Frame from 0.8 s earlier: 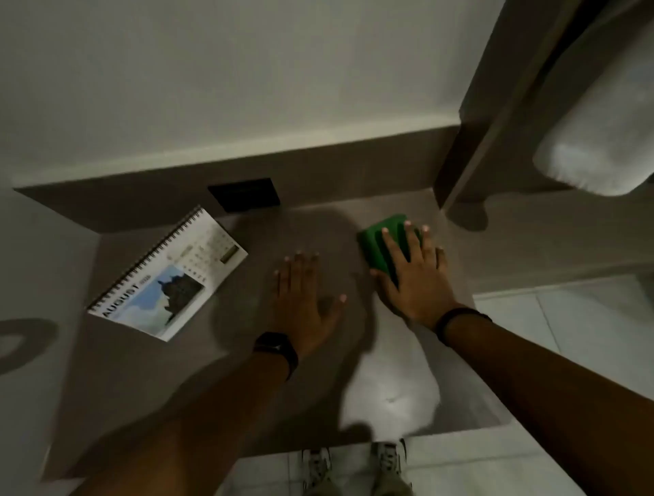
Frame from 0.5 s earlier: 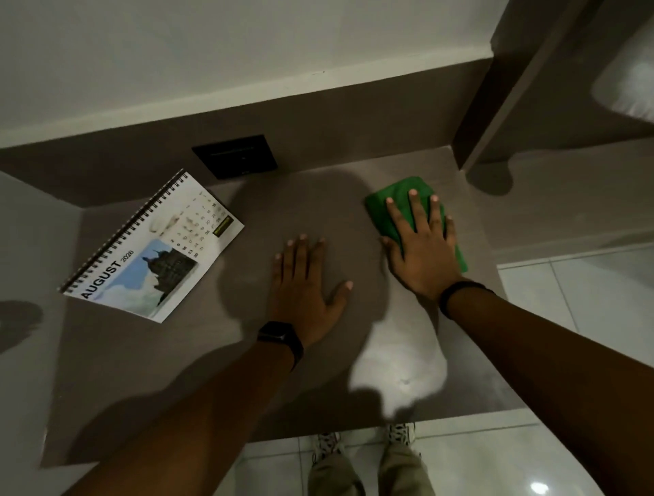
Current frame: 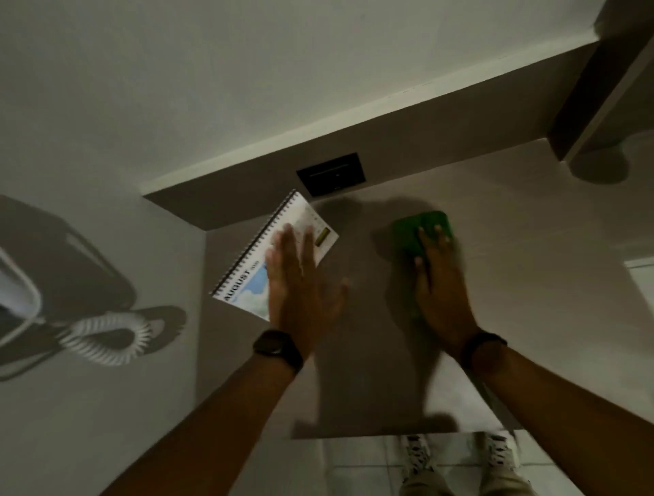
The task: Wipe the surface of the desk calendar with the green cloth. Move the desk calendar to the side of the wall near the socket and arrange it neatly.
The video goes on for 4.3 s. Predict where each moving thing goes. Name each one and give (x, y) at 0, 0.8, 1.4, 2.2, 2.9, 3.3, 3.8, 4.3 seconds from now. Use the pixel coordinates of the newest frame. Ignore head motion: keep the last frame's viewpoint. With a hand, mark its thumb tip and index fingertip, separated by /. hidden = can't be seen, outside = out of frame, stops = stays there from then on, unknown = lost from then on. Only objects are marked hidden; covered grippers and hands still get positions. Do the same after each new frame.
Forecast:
green cloth: (423, 243) (312, 233) (311, 250) (320, 248) (319, 228) (325, 231) (462, 216) (540, 214)
left hand: (345, 277)/(303, 228) (276, 279)/(251, 225) (275, 281)/(251, 224) (276, 280)/(250, 223) (274, 279)/(250, 223) (274, 280)/(249, 223) (356, 257)/(318, 206) (457, 268)/(423, 233)
right hand: (419, 261)/(423, 232) (289, 265)/(299, 223) (289, 281)/(302, 237) (294, 284)/(312, 236) (290, 269)/(304, 213) (306, 270)/(311, 218) (445, 228)/(448, 187) (487, 236)/(502, 202)

